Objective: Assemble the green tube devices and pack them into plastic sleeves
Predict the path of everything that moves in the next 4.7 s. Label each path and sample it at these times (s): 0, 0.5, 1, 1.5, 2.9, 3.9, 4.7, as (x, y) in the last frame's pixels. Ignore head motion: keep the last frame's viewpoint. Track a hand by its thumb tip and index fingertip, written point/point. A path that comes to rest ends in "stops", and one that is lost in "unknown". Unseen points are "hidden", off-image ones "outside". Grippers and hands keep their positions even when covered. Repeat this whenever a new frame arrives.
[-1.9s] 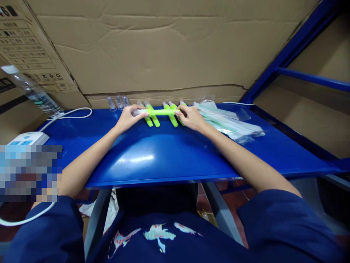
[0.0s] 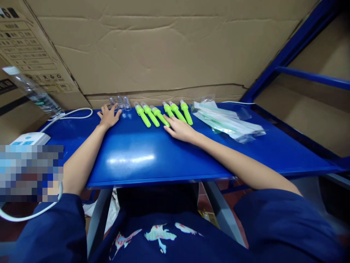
clear plastic cap: (113, 102) (113, 102) (115, 104) (120, 107) (149, 116) (149, 111) (150, 113)
left hand: (122, 110)/(118, 105) (123, 111)/(121, 107) (124, 114)/(123, 106) (126, 107)/(123, 103) (154, 119)/(151, 108) (146, 112)/(151, 104) (150, 116)/(152, 107)
right hand: (164, 127)/(162, 117) (162, 127)/(162, 119) (169, 122)/(170, 118) (172, 120)/(171, 111) (180, 118)/(180, 108) (176, 108)/(185, 120) (175, 117)/(181, 124)

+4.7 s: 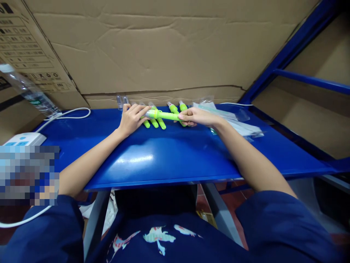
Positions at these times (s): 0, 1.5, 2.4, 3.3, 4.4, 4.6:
green tube device: (174, 110) (176, 110) (176, 114) (161, 114) (160, 112) (162, 111)
clear plastic cap: (149, 113) (159, 104) stops
clear plastic cap: (126, 101) (128, 105) (131, 111) (133, 105) (139, 112) (139, 113)
left hand: (149, 117)/(151, 108) (128, 106)/(129, 99) (137, 117)/(136, 107) (134, 98)/(130, 104) (147, 113)/(145, 109) (146, 109)/(144, 112)
right hand: (174, 117)/(180, 125) (179, 116)/(179, 114) (175, 121)/(181, 121) (170, 122)/(168, 115) (173, 111)/(177, 115) (172, 111)/(175, 110)

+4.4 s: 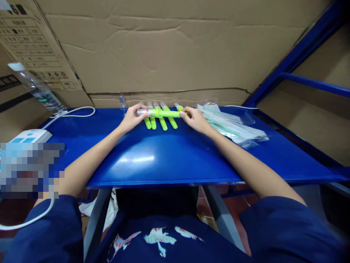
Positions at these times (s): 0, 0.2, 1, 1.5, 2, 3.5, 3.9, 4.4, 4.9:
green tube device: (164, 113) (165, 112) (162, 117) (164, 117) (163, 122) (179, 118) stops
green tube device: (180, 109) (180, 109) (180, 109) (180, 109) (180, 109) (184, 110) (184, 113) (176, 107) (168, 112)
clear plastic cap: (142, 113) (143, 114) (143, 116) (141, 113) (144, 120) (169, 105) stops
clear plastic cap: (123, 102) (123, 102) (123, 102) (123, 102) (123, 102) (123, 101) (131, 110) (137, 107) (148, 111)
left hand: (150, 114)/(149, 110) (150, 109)/(147, 113) (143, 105)/(142, 117) (144, 106)/(141, 114) (141, 109)/(140, 122) (127, 109)/(127, 102) (129, 113)/(134, 108) (141, 113)/(136, 107) (147, 116)/(145, 110)
right hand: (177, 112)/(180, 117) (176, 112)/(178, 111) (175, 113)/(180, 123) (174, 113)/(178, 126) (167, 125)/(173, 126) (178, 118)/(178, 117) (184, 120)/(188, 118) (180, 114)/(180, 110) (176, 118)/(174, 111)

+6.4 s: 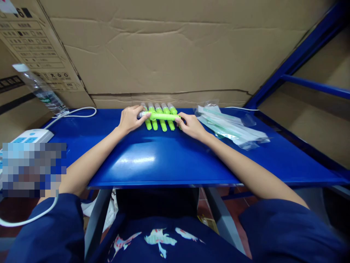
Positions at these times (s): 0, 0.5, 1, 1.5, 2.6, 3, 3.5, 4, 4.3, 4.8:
green tube device: (162, 117) (162, 115) (162, 116) (164, 116) (165, 122) (169, 124) (194, 105) (187, 114) (181, 119) (181, 121)
clear plastic cap: (144, 115) (144, 115) (143, 117) (146, 118) (148, 120) (154, 122) (184, 95) (182, 107) (182, 106) (184, 108)
left hand: (151, 115)/(145, 113) (152, 117)/(142, 115) (152, 118)/(141, 118) (154, 122)/(141, 118) (154, 118)/(143, 119) (161, 122)/(152, 116) (141, 108)/(137, 107) (150, 120)/(151, 113) stops
right hand: (174, 117)/(176, 123) (173, 115)/(178, 116) (174, 117)/(176, 116) (175, 109)/(180, 120) (173, 125)/(175, 126) (168, 127)/(168, 125) (193, 111)/(195, 108) (186, 118)/(187, 115) (184, 116)/(184, 116) (196, 110)/(196, 105)

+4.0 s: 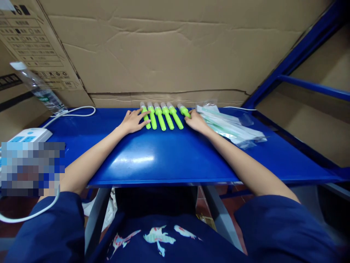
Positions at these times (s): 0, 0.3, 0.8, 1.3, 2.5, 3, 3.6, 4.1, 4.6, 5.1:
green tube device: (146, 118) (146, 117) (145, 110) stops
green tube device: (186, 113) (180, 118) (180, 119) (180, 119) (180, 119) (179, 127) (176, 120) (170, 114) (169, 115) (167, 115)
clear plastic cap: (180, 107) (181, 105) (183, 107) (183, 107) (183, 107) (184, 114) (190, 116) (187, 112) (186, 112) (184, 110)
clear plastic sleeve with white backing: hidden hidden (217, 119) (155, 103) (135, 117) (138, 121) (138, 121) (139, 121) (141, 123) (147, 123)
left hand: (149, 119)/(150, 112) (147, 120)/(149, 113) (147, 120)/(149, 113) (144, 106)/(150, 110) (139, 115)/(140, 114) (146, 123)/(144, 110) (146, 127)/(143, 113) (144, 118)/(143, 115) (149, 118)/(148, 115) (151, 115)/(152, 109)
right hand: (185, 118)/(186, 114) (183, 115)/(183, 115) (195, 109)/(195, 104) (160, 141)/(153, 139) (190, 119)/(179, 111) (187, 121)/(178, 116) (186, 121)/(182, 115) (182, 117)/(180, 110) (181, 116)/(178, 109) (181, 115)/(174, 107)

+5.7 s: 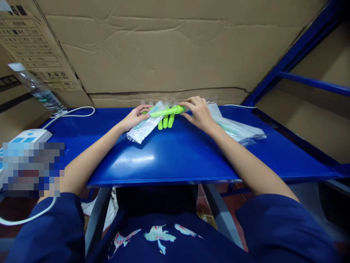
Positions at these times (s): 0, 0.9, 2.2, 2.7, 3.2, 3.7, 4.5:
green tube device: (168, 112) (151, 123) (150, 138) (147, 141) (147, 143) (149, 144) (127, 120)
clear plastic cap: (185, 109) (167, 111) (160, 118) (157, 121) (157, 123) (156, 123) (125, 107)
clear plastic sleeve with white backing: (146, 124) (149, 128) (150, 138) (148, 140) (148, 142) (150, 143) (127, 120)
left hand: (152, 117)/(152, 108) (161, 122)/(160, 120) (161, 112)/(161, 116) (157, 107)/(157, 113) (161, 114)/(156, 113) (161, 114)/(157, 120) (129, 111)/(116, 99)
right hand: (182, 112)/(177, 104) (168, 118)/(165, 105) (163, 117)/(165, 110) (161, 120)/(159, 115) (161, 120)/(161, 114) (160, 119)/(164, 114) (168, 120)/(166, 117)

